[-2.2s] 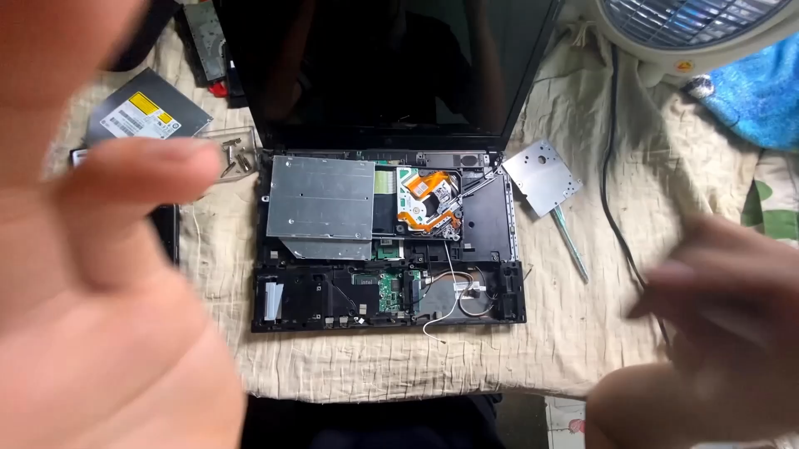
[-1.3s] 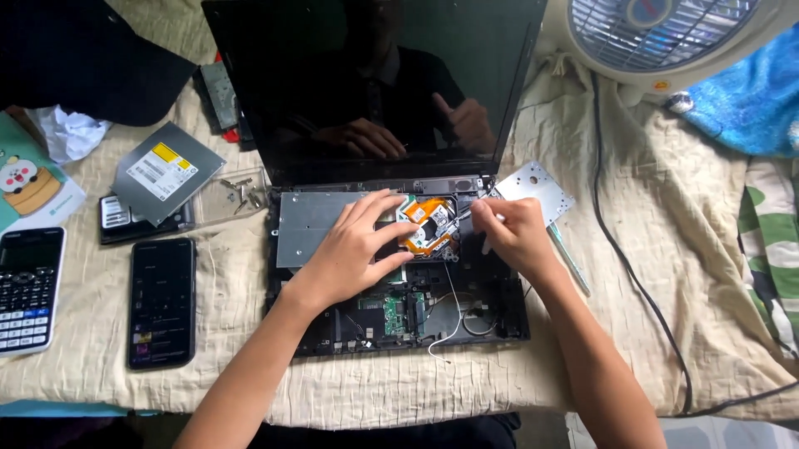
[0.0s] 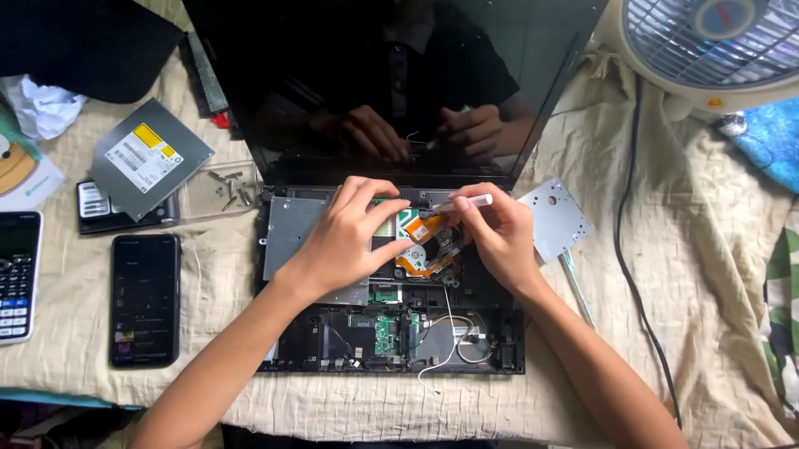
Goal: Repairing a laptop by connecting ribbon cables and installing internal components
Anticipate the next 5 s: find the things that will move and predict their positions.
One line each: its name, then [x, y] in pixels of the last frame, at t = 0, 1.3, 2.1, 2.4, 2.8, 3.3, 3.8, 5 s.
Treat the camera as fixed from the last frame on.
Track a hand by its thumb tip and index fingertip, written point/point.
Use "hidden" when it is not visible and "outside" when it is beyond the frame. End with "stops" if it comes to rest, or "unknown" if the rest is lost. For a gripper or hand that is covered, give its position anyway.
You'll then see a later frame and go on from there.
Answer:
silver-white precision screwdriver: [462, 203] [441, 258] [439, 268] [437, 277] [437, 276] [452, 250] [465, 225] [459, 199]
left hand: [406, 239]/[403, 207] [403, 246]/[414, 240] [404, 247]/[406, 242] [407, 255]/[408, 241] [409, 260]/[412, 252] [409, 262]/[416, 250] [410, 267]/[414, 249] [407, 269]/[414, 246]
right hand: [457, 198]/[450, 199] [433, 257]/[426, 242] [430, 261]/[420, 247] [430, 268]/[417, 247] [429, 268]/[418, 247] [454, 253]/[443, 233] [452, 224]/[450, 212] [439, 202]/[443, 202]

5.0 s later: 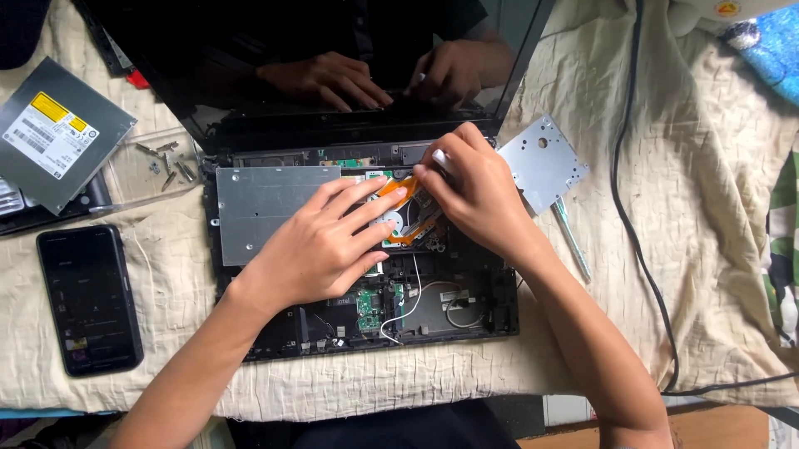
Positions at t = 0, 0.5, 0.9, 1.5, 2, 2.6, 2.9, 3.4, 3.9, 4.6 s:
silver-white precision screwdriver: [443, 162] [593, 129] [623, 125] [578, 135] [570, 139] [565, 142] [561, 146] [556, 145] [532, 159] hidden
left hand: [389, 249]/[396, 222] [391, 265]/[408, 207] [389, 257]/[396, 216] [386, 243]/[390, 218] [243, 164]/[245, 168] [149, 165]/[143, 155] [148, 159]/[147, 159] [147, 161]/[148, 165] [294, 150]/[292, 149] [400, 164]/[394, 169]
right hand: [420, 168]/[425, 167] [621, 98]/[577, 114] [651, 89]/[618, 118] [587, 109]/[573, 127] [581, 116]/[569, 132] [571, 127]/[562, 136] [562, 129]/[557, 137] [557, 130]/[554, 139] [533, 146]/[528, 150] [443, 186]/[428, 182]

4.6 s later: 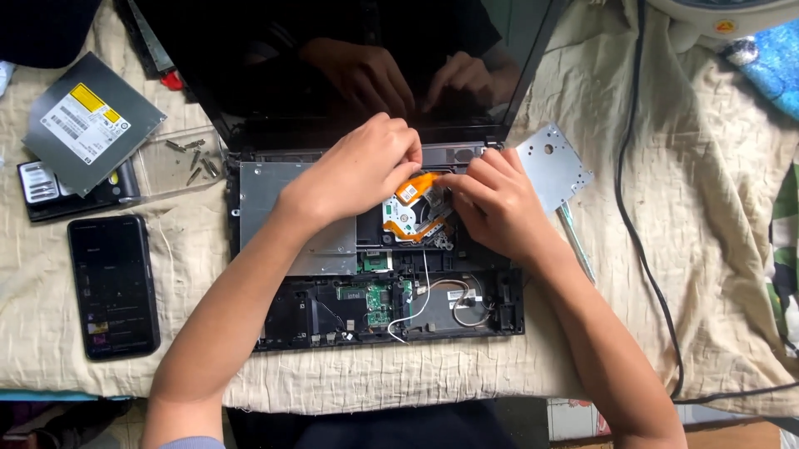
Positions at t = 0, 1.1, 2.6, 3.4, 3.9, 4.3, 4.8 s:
right hand: [453, 184]/[439, 179] [440, 197]/[436, 189] [441, 176]/[437, 174] [437, 183]/[426, 173] [439, 180]/[427, 165] stops

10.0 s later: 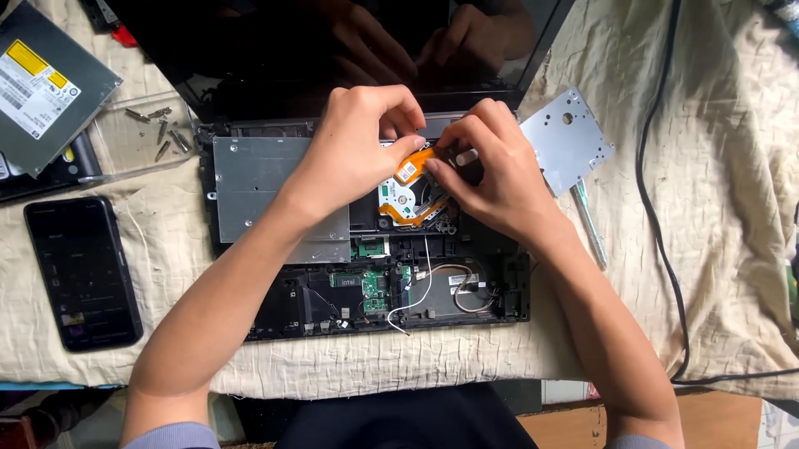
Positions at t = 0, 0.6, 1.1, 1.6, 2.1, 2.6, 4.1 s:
silver-white precision screwdriver: [464, 157] [466, 165] [466, 168] [465, 170] [463, 170] [461, 167] [470, 182]
right hand: [432, 163]/[444, 144] [432, 167]/[439, 151] [434, 168]/[431, 145] stops

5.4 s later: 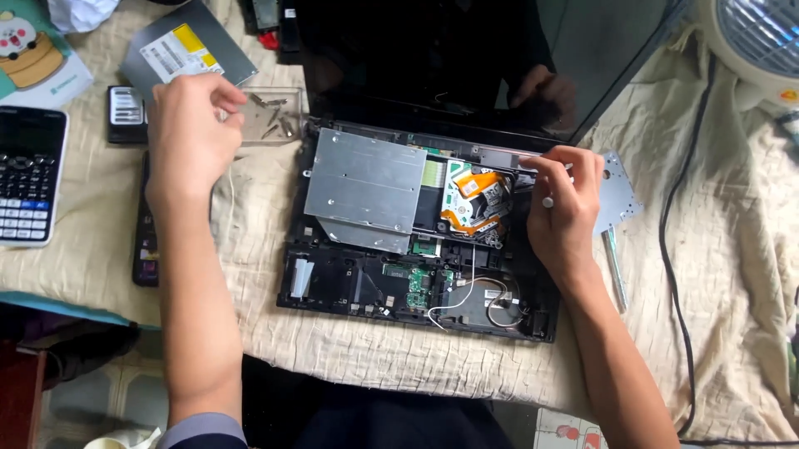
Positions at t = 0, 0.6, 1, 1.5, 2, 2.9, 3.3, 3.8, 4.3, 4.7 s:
silver-white precision screwdriver: [547, 201] [549, 199] [546, 197] [544, 193] [545, 193] [540, 196] [558, 202] [582, 186] [541, 236] [487, 248]
tiny dark screw: hidden hidden hidden hidden hidden hidden hidden [388, 163] [431, 190] [446, 225]
left hand: [234, 117]/[244, 99] [258, 120]/[255, 118] [255, 113]/[251, 117] [254, 116]/[249, 115] [252, 109]/[247, 120] [247, 121]/[247, 125] [303, 122]/[305, 126] [384, 155]/[384, 170] [429, 182]/[432, 201] [447, 211]/[448, 233]
right hand: [543, 182]/[524, 161] [544, 169]/[526, 155] [539, 169]/[523, 157] [536, 168]/[520, 157] [534, 164]/[520, 155] [526, 171]/[521, 158] [539, 175]/[538, 156] [588, 159]/[557, 172] [515, 225]/[511, 216] [463, 241]/[462, 228]

